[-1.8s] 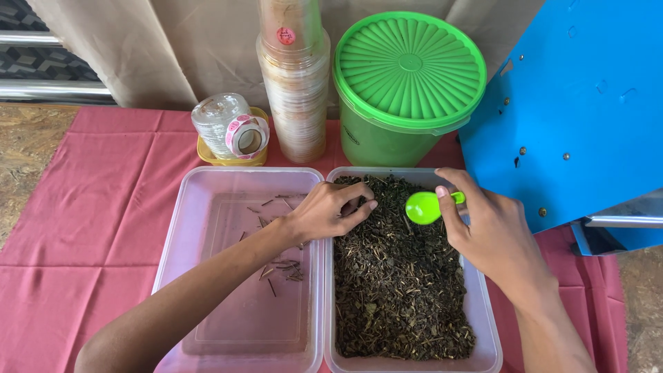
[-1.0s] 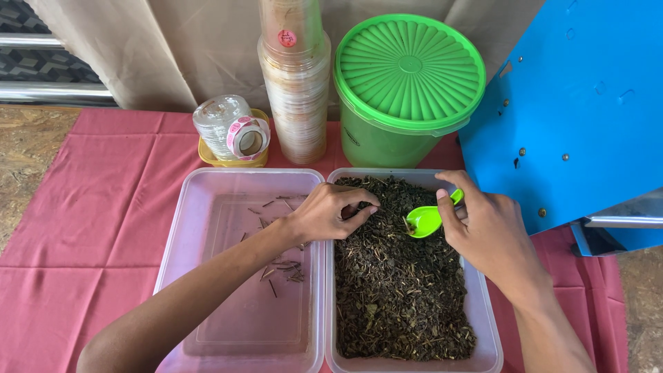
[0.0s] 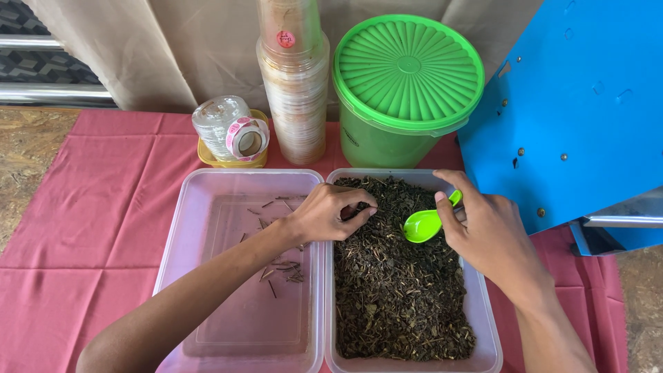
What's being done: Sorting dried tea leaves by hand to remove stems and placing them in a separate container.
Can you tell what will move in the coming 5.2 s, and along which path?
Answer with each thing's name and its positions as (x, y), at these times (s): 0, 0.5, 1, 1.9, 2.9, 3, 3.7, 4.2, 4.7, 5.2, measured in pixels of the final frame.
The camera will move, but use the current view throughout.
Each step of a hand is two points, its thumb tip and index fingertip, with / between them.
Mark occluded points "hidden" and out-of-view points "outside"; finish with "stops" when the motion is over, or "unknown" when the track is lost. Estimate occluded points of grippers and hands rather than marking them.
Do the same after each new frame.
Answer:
green plastic spoon: (428, 223) (428, 216) (427, 207) (422, 201) (418, 203) (418, 203) (412, 203) (412, 201) (408, 202) (406, 202)
small brown tea stem: hidden hidden (398, 220) (391, 210) (390, 215) (390, 214) (388, 207) (385, 203) (385, 204) (386, 212)
left hand: (372, 210)/(376, 206) (371, 211)/(375, 207) (373, 216)/(380, 217) (373, 212)/(385, 213) (378, 218)/(387, 215) (376, 219)/(388, 217) (373, 207)/(384, 206) (373, 203)/(383, 202) (374, 207)/(383, 203) (364, 213)/(371, 200)
right hand: (440, 201)/(433, 177) (438, 194)/(434, 171) (442, 189)/(433, 168) (448, 181)/(436, 161) (442, 183)/(430, 164) (443, 184)/(431, 164) (431, 193)/(416, 166) (436, 183)/(421, 173) stops

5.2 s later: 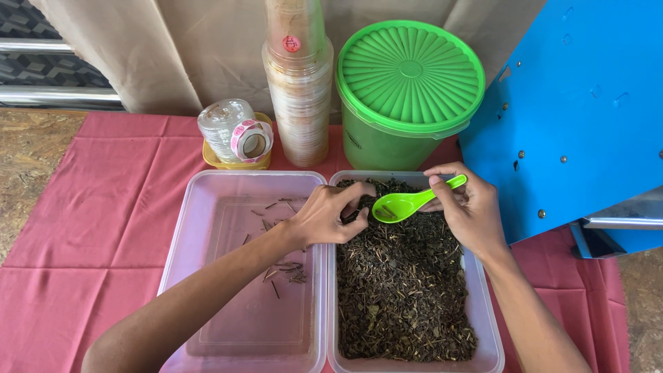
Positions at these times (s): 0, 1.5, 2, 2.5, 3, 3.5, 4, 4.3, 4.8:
green plastic spoon: (408, 203) (303, 232) (361, 205) (434, 185) (438, 204) (401, 218) (388, 219) (399, 219) (362, 244)
left hand: (366, 213)/(374, 201) (328, 199)/(313, 209) (338, 169)/(332, 169) (344, 178)/(307, 194) (340, 175)/(313, 189) (338, 182)/(342, 172) (338, 180)/(331, 179) stops
right hand: (436, 181)/(426, 174) (323, 229)/(307, 227) (381, 199)/(373, 188) (444, 175)/(442, 165) (447, 185)/(441, 181) (416, 222)/(395, 210) (414, 241)/(392, 227) (430, 231)/(409, 215) (373, 256)/(358, 233)

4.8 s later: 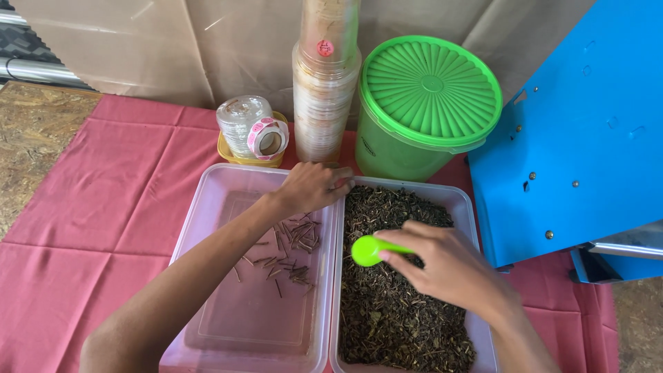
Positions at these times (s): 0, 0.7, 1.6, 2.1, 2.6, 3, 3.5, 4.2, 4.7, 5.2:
green plastic spoon: (374, 249) (431, 251) (417, 244) (436, 214) (453, 195) (421, 204) (428, 221) (409, 213) (402, 220) (405, 219)
right hand: (384, 261)/(371, 237) (435, 256)/(426, 239) (421, 257)/(422, 250) (446, 229)/(431, 204) (479, 212)/(464, 191) (451, 223)/(428, 197) (439, 228)/(426, 210) (405, 209)/(414, 227) (400, 218)/(391, 197) (403, 214)/(394, 192)

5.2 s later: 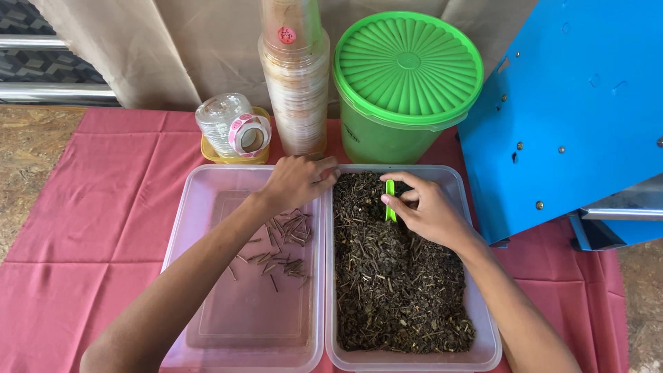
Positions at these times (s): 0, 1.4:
green plastic spoon: (391, 203) (407, 178)
right hand: (388, 199)/(378, 177) (429, 157)/(438, 145)

